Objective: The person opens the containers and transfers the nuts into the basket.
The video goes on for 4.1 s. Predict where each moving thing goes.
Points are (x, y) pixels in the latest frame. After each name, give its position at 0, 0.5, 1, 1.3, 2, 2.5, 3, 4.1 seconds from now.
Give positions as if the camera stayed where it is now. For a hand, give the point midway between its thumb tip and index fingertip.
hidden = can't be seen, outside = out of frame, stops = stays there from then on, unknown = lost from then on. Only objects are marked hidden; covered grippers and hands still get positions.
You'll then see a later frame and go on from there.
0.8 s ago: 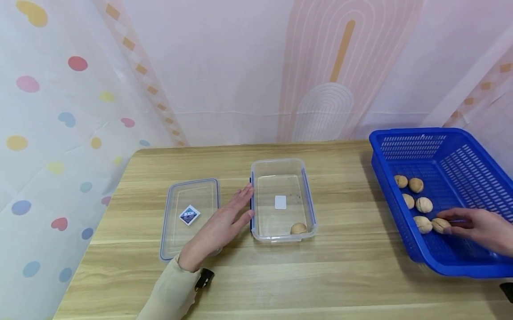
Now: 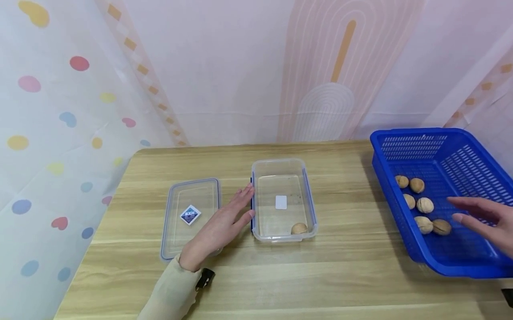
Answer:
right hand: (432, 203) (425, 200) (394, 204) (370, 208) (311, 211) (290, 213) (282, 219) (286, 228)

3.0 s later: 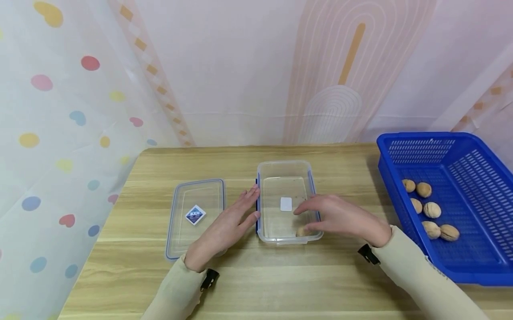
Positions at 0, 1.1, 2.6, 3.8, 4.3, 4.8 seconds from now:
light brown walnut: (303, 232) (302, 231) (336, 215) (430, 211) (457, 212) hidden
right hand: (287, 221) (291, 229) (324, 213) (421, 205) (447, 204) unknown

